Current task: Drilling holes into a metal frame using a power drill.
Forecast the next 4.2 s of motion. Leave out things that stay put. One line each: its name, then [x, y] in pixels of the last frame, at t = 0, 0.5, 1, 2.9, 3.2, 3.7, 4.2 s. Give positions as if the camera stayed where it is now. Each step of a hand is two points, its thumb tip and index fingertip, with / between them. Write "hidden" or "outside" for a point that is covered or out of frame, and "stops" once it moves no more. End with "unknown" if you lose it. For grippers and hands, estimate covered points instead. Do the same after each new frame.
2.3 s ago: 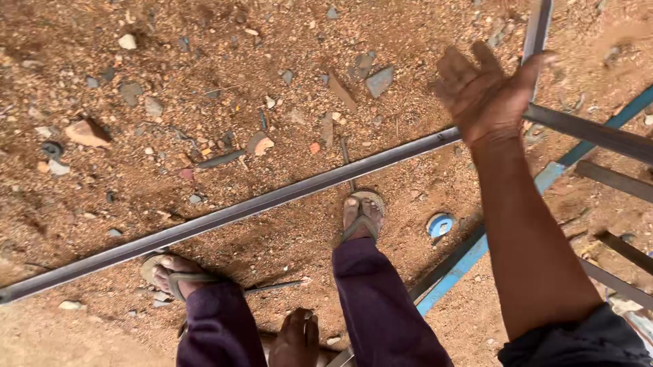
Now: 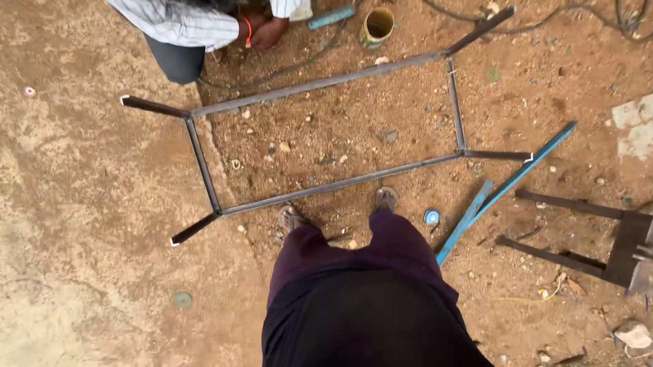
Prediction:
green corded power drill: hidden hidden outside outside [430, 45] [428, 69] [425, 66]

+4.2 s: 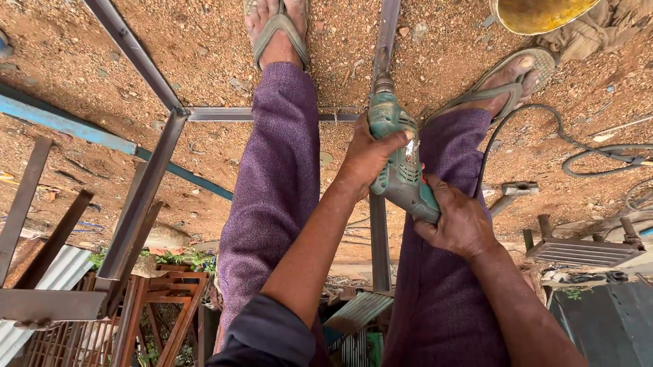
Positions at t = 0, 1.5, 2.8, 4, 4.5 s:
green corded power drill: [398, 158] [398, 151] [404, 137] [424, 130] [418, 134]
left hand: [407, 137]/[385, 115] [411, 139]/[375, 117] [423, 140]/[384, 134] [442, 124]/[391, 102] [424, 108]/[387, 100]
right hand: [418, 221]/[430, 174] [410, 210]/[429, 168] [406, 198]/[433, 158] [418, 190]/[431, 176] [417, 191]/[431, 178]

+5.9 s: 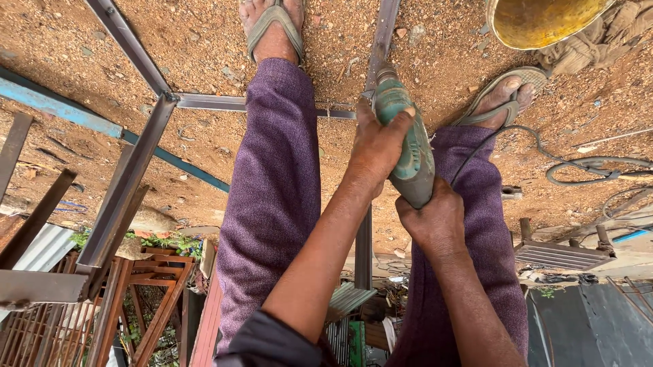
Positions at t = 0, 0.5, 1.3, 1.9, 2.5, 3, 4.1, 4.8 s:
green corded power drill: [406, 141] [399, 133] [402, 134] [405, 136] [398, 137] [401, 133] [393, 130] [395, 135]
left hand: [413, 114]/[372, 101] [419, 146]/[366, 109] [419, 144]/[368, 108] [422, 145]/[370, 108] [416, 151]/[365, 116] [418, 149]/[367, 111] [406, 141]/[360, 107] [409, 148]/[363, 117]

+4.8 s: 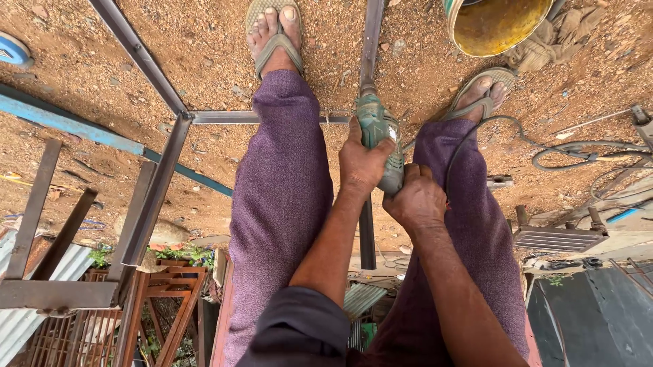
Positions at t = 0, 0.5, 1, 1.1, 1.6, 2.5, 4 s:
green corded power drill: [380, 133] [386, 130] [391, 130] [391, 132] [394, 137] [382, 133] [392, 91]
left hand: [391, 142]/[352, 119] [401, 142]/[358, 118] [405, 137]/[362, 114] [407, 135]/[364, 114] [382, 126]/[370, 119] [363, 135]/[358, 124] outside
right hand: [392, 194]/[412, 170] [398, 188]/[417, 169] [397, 189]/[417, 166] [398, 189]/[419, 167] [393, 185]/[419, 160] [386, 185]/[411, 166] [418, 181]/[427, 166]

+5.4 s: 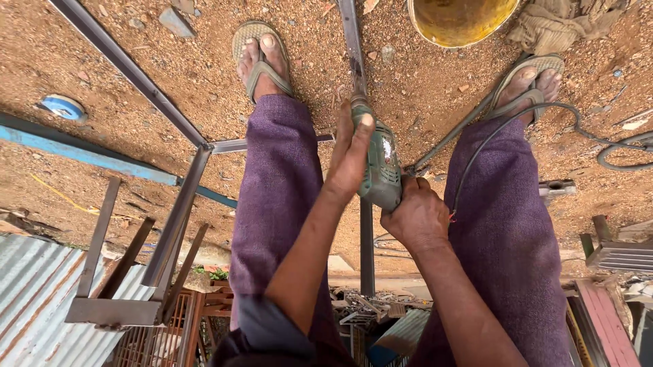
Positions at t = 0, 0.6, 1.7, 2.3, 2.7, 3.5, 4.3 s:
green corded power drill: [377, 158] [359, 155] [357, 148] [353, 152] [356, 151] [362, 141] [377, 145]
left hand: [371, 119]/[350, 99] [325, 151]/[295, 143] [331, 144]/[306, 134] [329, 151]/[305, 137] [336, 155]/[317, 137] [359, 146]/[358, 134] [369, 147]/[349, 134]
right hand: [390, 209]/[408, 181] [373, 207]/[392, 188] [379, 197]/[396, 177] [375, 204]/[394, 177] [375, 203]/[396, 180] [367, 211]/[396, 187] [385, 199]/[405, 178]

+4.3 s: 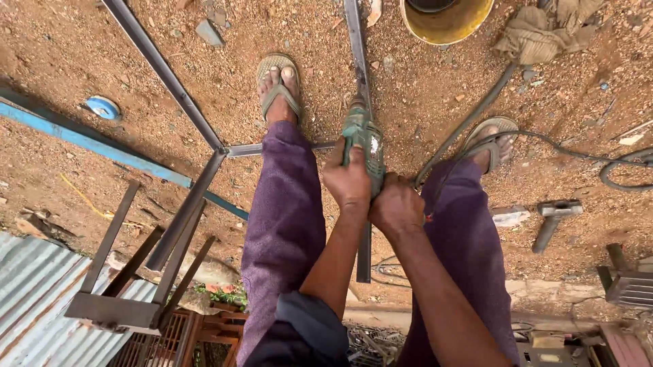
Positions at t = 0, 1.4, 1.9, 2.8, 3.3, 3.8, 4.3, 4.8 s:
green corded power drill: [364, 145] [362, 132] [377, 127] [364, 128] [364, 124] [348, 128] [344, 121] [350, 128]
left hand: [356, 144]/[341, 134] [359, 141]/[346, 126] [379, 131]/[362, 116] [364, 129]/[349, 117] [361, 129]/[348, 115] [345, 135]/[333, 119] [339, 131]/[328, 115] [349, 136]/[336, 119]
right hand: [371, 195]/[390, 178] [366, 187]/[386, 173] [374, 185]/[395, 176] [369, 183]/[388, 172] [367, 182]/[387, 171] [358, 187]/[378, 164] [354, 182]/[374, 167] [361, 186]/[380, 170]

